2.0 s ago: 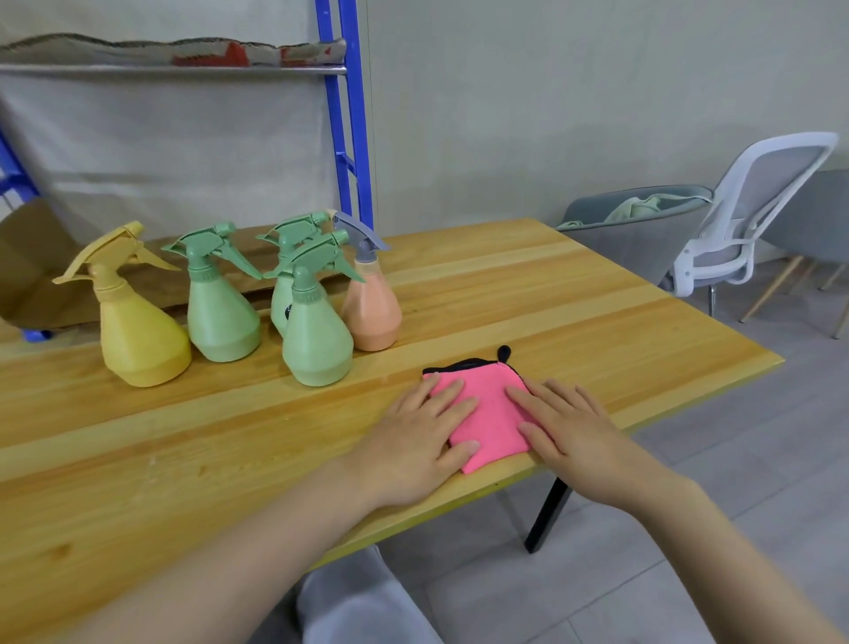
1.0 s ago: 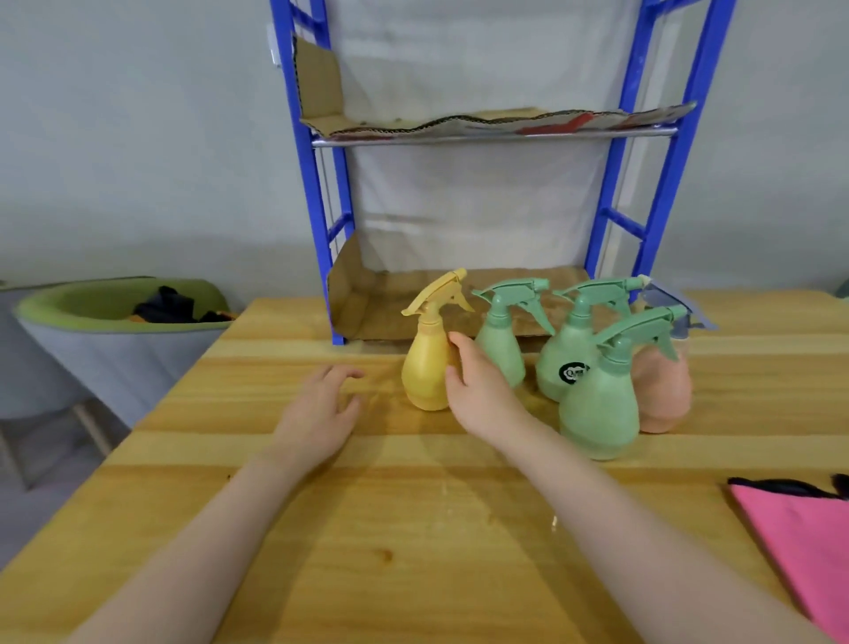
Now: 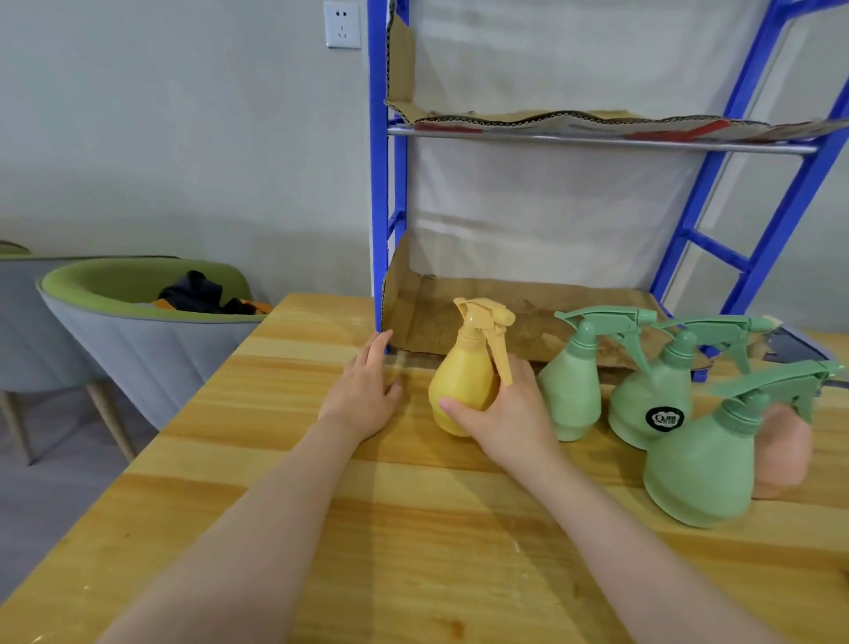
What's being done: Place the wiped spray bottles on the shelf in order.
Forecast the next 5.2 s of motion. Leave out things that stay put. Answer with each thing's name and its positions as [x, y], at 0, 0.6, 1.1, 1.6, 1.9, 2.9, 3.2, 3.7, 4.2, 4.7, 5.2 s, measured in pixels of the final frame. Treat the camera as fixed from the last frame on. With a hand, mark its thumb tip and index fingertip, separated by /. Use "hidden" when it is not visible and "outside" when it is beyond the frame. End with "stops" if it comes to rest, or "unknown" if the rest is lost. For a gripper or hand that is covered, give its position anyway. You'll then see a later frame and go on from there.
yellow spray bottle: [466, 377] [438, 278] [433, 269] [433, 279] stops
green spray bottle: [573, 381] [573, 381] [573, 381] [573, 381] [573, 381] [560, 386] [558, 329] [537, 289] [531, 280] [532, 288] [532, 288]
left hand: [397, 379]/[388, 326] [390, 377]/[387, 326] [391, 377]/[390, 327] [392, 380]/[395, 329] [390, 381]/[395, 334] [387, 381]/[394, 334] [387, 381]/[394, 334] [389, 378]/[394, 331] [387, 377]/[395, 332] [386, 379]/[395, 334] [388, 382]/[399, 343]
right hand: [441, 399]/[484, 350] [409, 289]/[460, 275] [404, 285]/[459, 267] [444, 329]/[482, 287] [528, 408]/[549, 368] [535, 397]/[585, 373] [531, 337]/[584, 331] [514, 292]/[563, 289] [504, 289]/[557, 283] [520, 325]/[587, 291] [642, 447]/[645, 418]

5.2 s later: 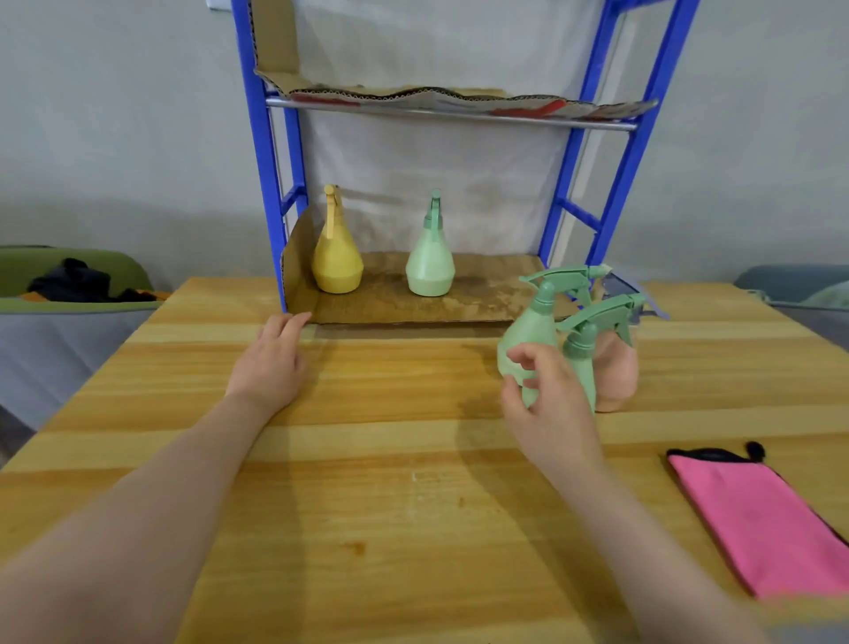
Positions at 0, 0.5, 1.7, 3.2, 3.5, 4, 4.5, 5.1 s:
green spray bottle: [576, 370] [565, 384] [530, 395] [511, 253] [515, 251] stops
green spray bottle with black sticker: [531, 333] [531, 333] [531, 333] [531, 333] [531, 333] [531, 333] [531, 333] [560, 321]
right hand: [509, 377]/[511, 354] [572, 413]/[585, 354] [508, 425]/[548, 371] [500, 271]/[531, 243] [510, 269]/[533, 249] [506, 275]/[537, 252] [543, 355]/[550, 330] [548, 347]/[577, 331]

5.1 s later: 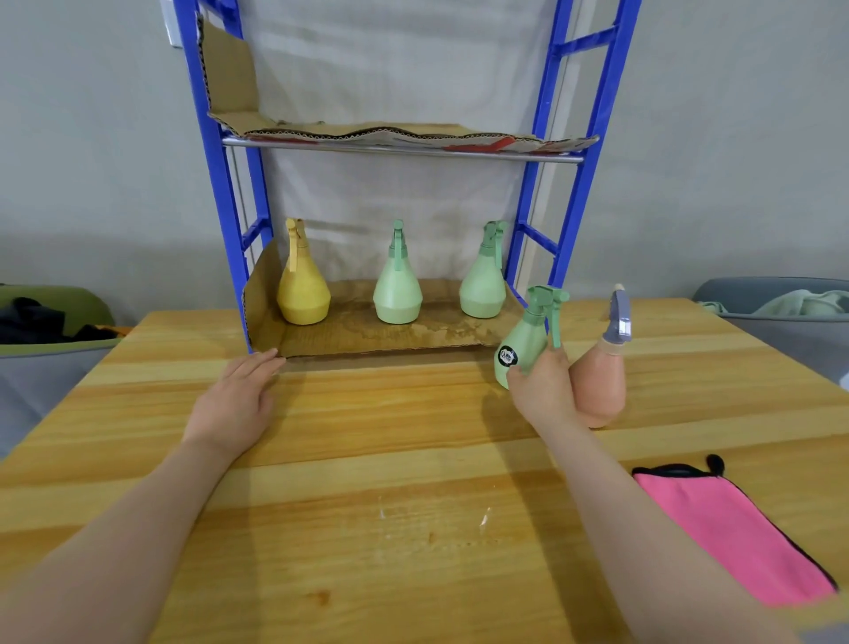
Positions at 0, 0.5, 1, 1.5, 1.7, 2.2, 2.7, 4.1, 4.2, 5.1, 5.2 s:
green spray bottle with black sticker: [524, 345] [486, 349] [435, 268] [322, 36] [304, 38] [289, 62] [283, 64] [285, 75] stops
pink spray bottle: [600, 373] [600, 373] [600, 373] [600, 373] [600, 373] [600, 373] [600, 373] [600, 373] [599, 370] [559, 380] [557, 378]
left hand: [263, 390]/[280, 357] [259, 391]/[274, 352] [261, 320]/[235, 268] [251, 207]/[198, 148] [234, 194]/[199, 158] [237, 199]/[220, 191] [238, 198]/[221, 192] [325, 396]/[313, 351] [325, 397]/[312, 352] [329, 398]/[328, 375] [329, 398]/[328, 375]
right hand: [514, 371]/[543, 354] [461, 371]/[507, 343] [405, 294]/[443, 265] [288, 68]/[347, 50] [269, 63]/[328, 53] [248, 87]/[317, 74] [244, 90]/[309, 78] [543, 399]/[553, 369] [568, 411]/[587, 381] [575, 405]/[588, 386] [576, 396]/[598, 369]

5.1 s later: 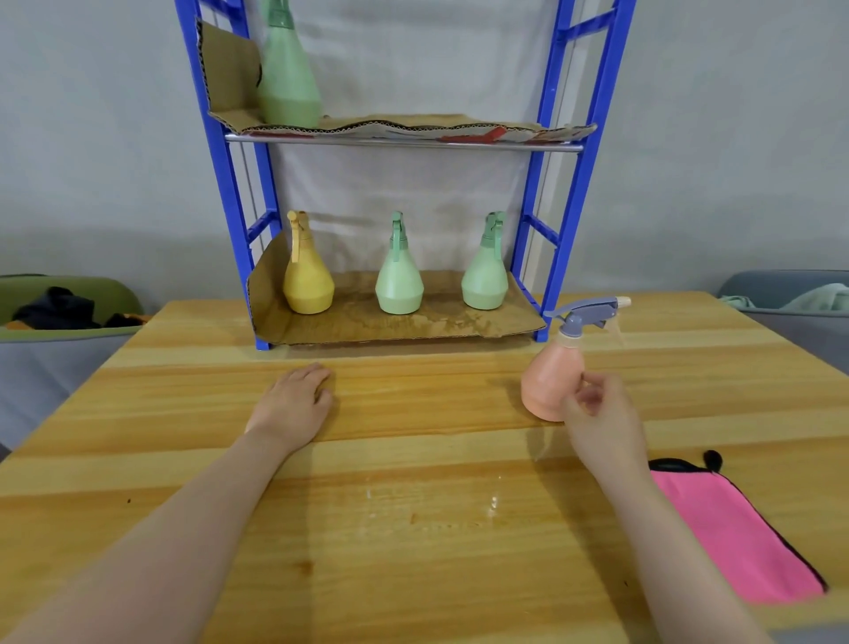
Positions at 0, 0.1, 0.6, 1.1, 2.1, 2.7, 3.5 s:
pink spray bottle: [556, 372] [555, 370] [531, 374] [527, 371] [526, 1] [513, 75] [509, 80]
left hand: [327, 384]/[329, 363] [327, 384]/[329, 363] [327, 384]/[329, 363] [329, 386]/[319, 338] [355, 251]/[354, 205] [376, 170]/[386, 122] [376, 169]/[386, 137]
right hand: [566, 396]/[581, 377] [567, 387]/[592, 361] [537, 402]/[559, 374] [501, 402]/[545, 360] [493, 37]/[549, 8] [486, 106]/[537, 83] [483, 112]/[538, 75]

